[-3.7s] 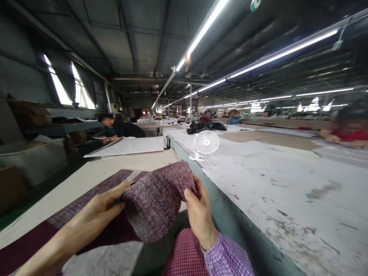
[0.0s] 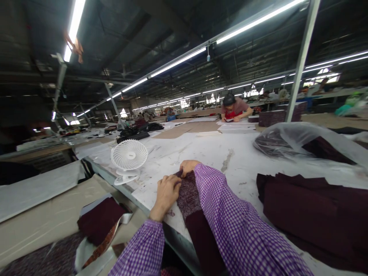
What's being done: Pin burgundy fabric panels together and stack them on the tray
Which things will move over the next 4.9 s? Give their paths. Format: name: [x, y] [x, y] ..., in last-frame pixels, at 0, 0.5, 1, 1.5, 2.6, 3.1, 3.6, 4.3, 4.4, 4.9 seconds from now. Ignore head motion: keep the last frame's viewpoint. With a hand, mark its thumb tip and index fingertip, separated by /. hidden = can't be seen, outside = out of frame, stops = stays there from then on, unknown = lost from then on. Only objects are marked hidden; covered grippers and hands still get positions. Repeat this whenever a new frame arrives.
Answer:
stack of speckled and burgundy fabric panels: [193, 210] [199, 204] [197, 205] [202, 209] stops
burgundy fabric piece: hidden [210, 230] [211, 231] [212, 226] [214, 193] [200, 212] [227, 262] [229, 250] [228, 248] [230, 243]
left hand: [177, 184]/[181, 183] [179, 181]/[181, 185] [173, 175]/[175, 176] [165, 182]/[166, 181] [203, 227]/[206, 220] [197, 219]/[213, 217] [222, 256]/[211, 226] [224, 226]/[217, 210] [227, 219]/[222, 208] [231, 215]/[236, 215]

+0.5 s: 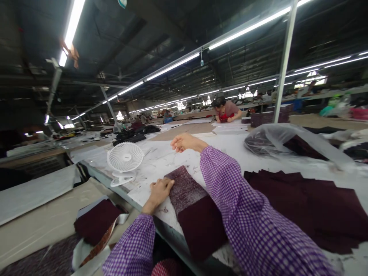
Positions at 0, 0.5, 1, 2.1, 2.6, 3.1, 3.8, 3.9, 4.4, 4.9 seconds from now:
burgundy fabric piece: [202, 227] [203, 228] [204, 222] [206, 192] [191, 208] [217, 254] [219, 243] [218, 242] [222, 238] [222, 239]
left hand: [173, 181]/[176, 185] [168, 176]/[170, 177] [159, 182]/[161, 181] [194, 222]/[198, 216] [186, 211]/[202, 211] [206, 242]/[200, 220] [209, 218]/[206, 205] [214, 213]/[211, 204] [221, 211]/[225, 211] [222, 211]/[226, 214]
right hand: [176, 148]/[173, 148] [198, 239]/[193, 222] [196, 265]/[194, 236] [216, 170]/[221, 176] [210, 244]/[213, 245] [223, 234]/[208, 210] [225, 220]/[228, 218] [225, 222]/[229, 219] [231, 204]/[228, 207] [232, 205]/[228, 208]

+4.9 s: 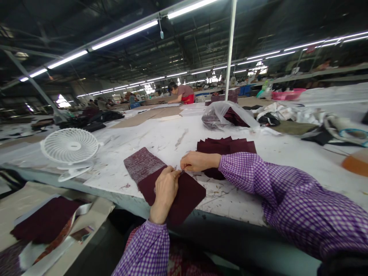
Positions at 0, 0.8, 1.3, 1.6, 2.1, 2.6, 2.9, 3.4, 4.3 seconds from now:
burgundy fabric piece: [183, 195] [186, 195] [185, 196] [186, 196] [185, 196] [185, 196] [185, 196] [185, 195] [187, 164]
left hand: [179, 174]/[182, 175] [179, 174]/[184, 176] [168, 181]/[173, 181] [169, 183]/[173, 185] [164, 187]/[167, 188] [157, 191]/[161, 194] [158, 190]/[163, 193] [156, 192]/[160, 195] [162, 199]/[160, 192]
right hand: [187, 168]/[184, 171] [191, 167]/[185, 170] [187, 173]/[182, 177] [191, 173]/[183, 179] [188, 175]/[173, 181] [185, 175]/[170, 183] [184, 173]/[167, 186] [183, 173]/[165, 187] [185, 154]/[189, 154]

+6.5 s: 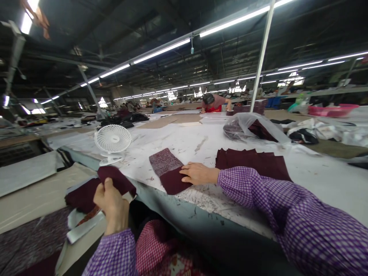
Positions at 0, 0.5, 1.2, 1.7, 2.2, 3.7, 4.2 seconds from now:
burgundy fabric piece: [117, 181] [191, 195] [200, 195] stops
left hand: [115, 177]/[115, 183] [193, 195]/[194, 194] [192, 176]/[197, 175] [193, 176]/[199, 176] [192, 177]/[197, 177] [169, 184]/[171, 188] [175, 184]/[177, 188]

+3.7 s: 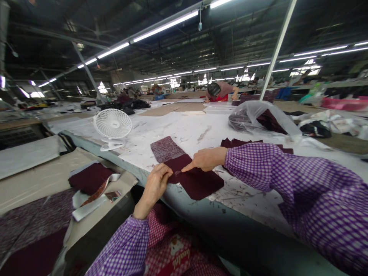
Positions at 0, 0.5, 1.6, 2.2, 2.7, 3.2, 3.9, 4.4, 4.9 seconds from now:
burgundy fabric piece: [200, 182] [201, 182] [199, 178] [255, 161] hidden hidden hidden hidden hidden
left hand: [170, 172]/[173, 175] [177, 172]/[179, 176] [180, 174]/[179, 173] [184, 175]/[184, 175] [182, 170]/[182, 170] [185, 171]/[185, 175] [186, 172]/[187, 175] [172, 165]/[172, 166] unknown
right hand: [203, 163]/[186, 171] [202, 162]/[183, 171] [195, 166]/[195, 161] [245, 139]/[246, 141] [195, 156]/[193, 160] [197, 153]/[196, 157] [197, 155]/[195, 159] [188, 163]/[188, 164] [186, 159]/[185, 165]

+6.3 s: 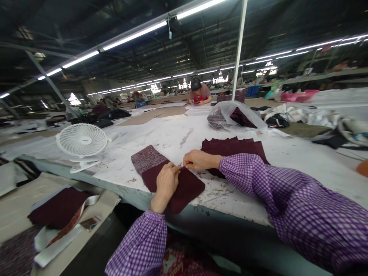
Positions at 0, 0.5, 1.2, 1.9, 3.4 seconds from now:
left hand: [178, 171]/[182, 169] [179, 171]/[185, 172] [164, 178]/[168, 179] [164, 178]/[168, 178] [151, 177]/[156, 178]
right hand: [188, 165]/[186, 167] [190, 163]/[187, 166] [192, 169]/[184, 173] [186, 170]/[172, 175] [175, 175]/[161, 176]

